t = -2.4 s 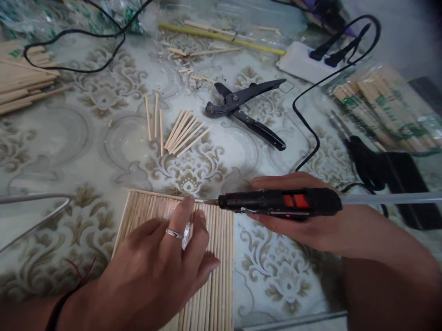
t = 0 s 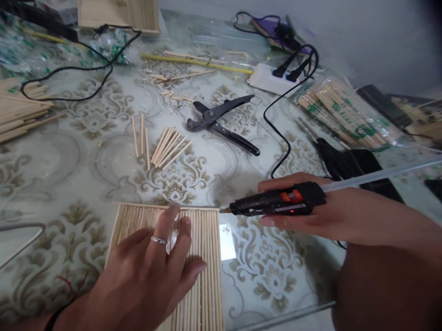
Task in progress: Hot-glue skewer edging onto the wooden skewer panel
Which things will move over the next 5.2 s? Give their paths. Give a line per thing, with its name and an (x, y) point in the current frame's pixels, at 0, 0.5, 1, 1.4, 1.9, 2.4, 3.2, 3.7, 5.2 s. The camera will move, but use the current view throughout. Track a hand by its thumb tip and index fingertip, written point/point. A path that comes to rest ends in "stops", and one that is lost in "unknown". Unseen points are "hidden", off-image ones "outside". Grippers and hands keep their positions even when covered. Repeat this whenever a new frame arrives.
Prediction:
black hot glue gun with orange trigger: (282, 200) (272, 188) (263, 176) (256, 167) (239, 171) stops
left hand: (197, 247)/(187, 225) (196, 247)/(188, 225) (196, 245)/(188, 223) (196, 248)/(188, 223) (193, 251)/(189, 233) (189, 254)/(186, 224) (129, 225)/(129, 204) (130, 224)/(124, 206) (169, 219)/(171, 213)

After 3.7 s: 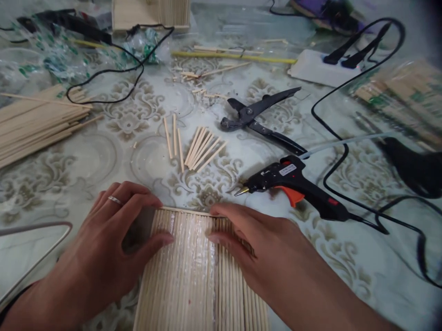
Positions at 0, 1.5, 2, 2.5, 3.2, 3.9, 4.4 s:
black hot glue gun with orange trigger: (287, 178) (285, 177) (359, 225) (279, 250) (265, 244) (268, 245) (265, 248)
left hand: (165, 228)/(159, 209) (203, 225)/(207, 220) (202, 227)/(205, 221) stops
right hand: (217, 230)/(207, 218) (284, 193)/(290, 190) (299, 232)/(298, 216) (252, 239)/(258, 250) (248, 234)/(261, 250) (250, 238)/(264, 250) (244, 240)/(259, 250)

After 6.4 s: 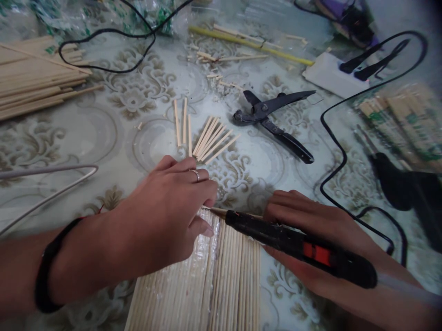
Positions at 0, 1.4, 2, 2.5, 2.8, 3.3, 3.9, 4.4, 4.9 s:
black hot glue gun with orange trigger: (298, 245) (311, 241) (316, 243) (318, 240) (318, 238) (314, 240) (325, 241) (316, 240) (320, 245)
right hand: (261, 235)/(282, 251) (270, 235)/(283, 244) (280, 233)/(292, 243) unknown

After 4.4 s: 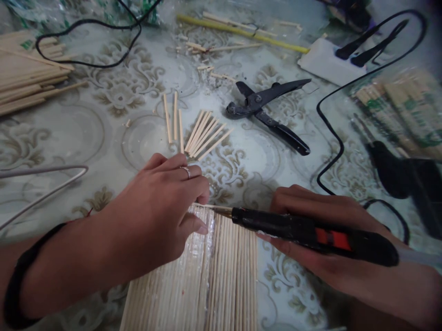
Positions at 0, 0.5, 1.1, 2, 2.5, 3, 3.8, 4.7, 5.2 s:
black hot glue gun with orange trigger: (311, 234) (315, 238) (311, 239) (316, 246) (313, 244) (313, 244) (311, 243) (334, 225) (282, 163)
left hand: (196, 213)/(199, 211) (196, 214)/(199, 211) (196, 213)/(200, 210) (196, 212)/(199, 210) (197, 213)/(200, 210) (197, 216)/(199, 210) (198, 216)/(198, 209) (196, 214)/(196, 209) (191, 215)/(190, 203)
right hand: (264, 228)/(287, 243) (270, 231)/(281, 237) (266, 232)/(286, 243) (268, 234)/(291, 251) (270, 235)/(288, 250) unknown

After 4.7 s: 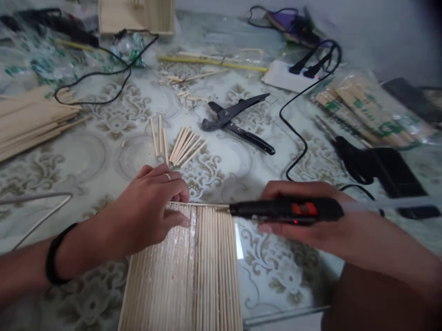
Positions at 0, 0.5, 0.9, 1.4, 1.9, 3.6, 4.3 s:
black hot glue gun with orange trigger: (289, 210) (255, 165) (255, 168) (252, 167) stops
wooden skewer panel: (182, 267) (182, 267) (182, 267) (182, 272) (175, 281) (182, 236) (180, 249)
left hand: (183, 213)/(181, 207) (178, 213)/(176, 203) (160, 214)/(157, 187) (147, 238)/(134, 210) (134, 246)/(127, 193) (121, 196)/(125, 175) (131, 213)/(133, 196)
right hand: (252, 221)/(269, 220) (259, 165)/(265, 192) (269, 191)/(274, 200) (215, 234)/(225, 215) (229, 237)/(241, 207) unknown

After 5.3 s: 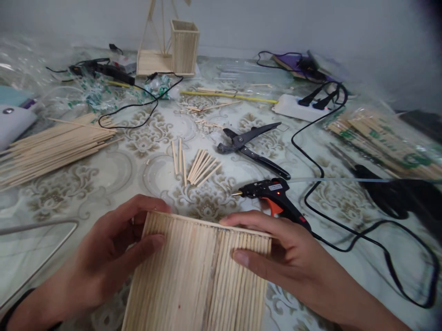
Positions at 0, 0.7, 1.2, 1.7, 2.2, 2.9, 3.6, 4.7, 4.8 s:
wooden skewer panel: (199, 285) (198, 285) (202, 276) (202, 278) (189, 267) (191, 268) (191, 269) (190, 274) (190, 274)
left hand: (167, 233)/(169, 219) (164, 238)/(170, 221) (149, 200)/(152, 225) (151, 200)/(149, 228) (143, 191)/(138, 205) (139, 188)/(149, 203) (138, 189)/(150, 207) (147, 194)/(166, 220) (147, 193)/(167, 221)
right hand: (229, 247)/(216, 226) (228, 254)/(216, 227) (230, 246)/(223, 221) (232, 249)/(222, 220) (263, 207)/(257, 232) (259, 203)/(260, 231) (261, 209)/(259, 229) (255, 216)/(241, 217) (256, 215)/(243, 218)

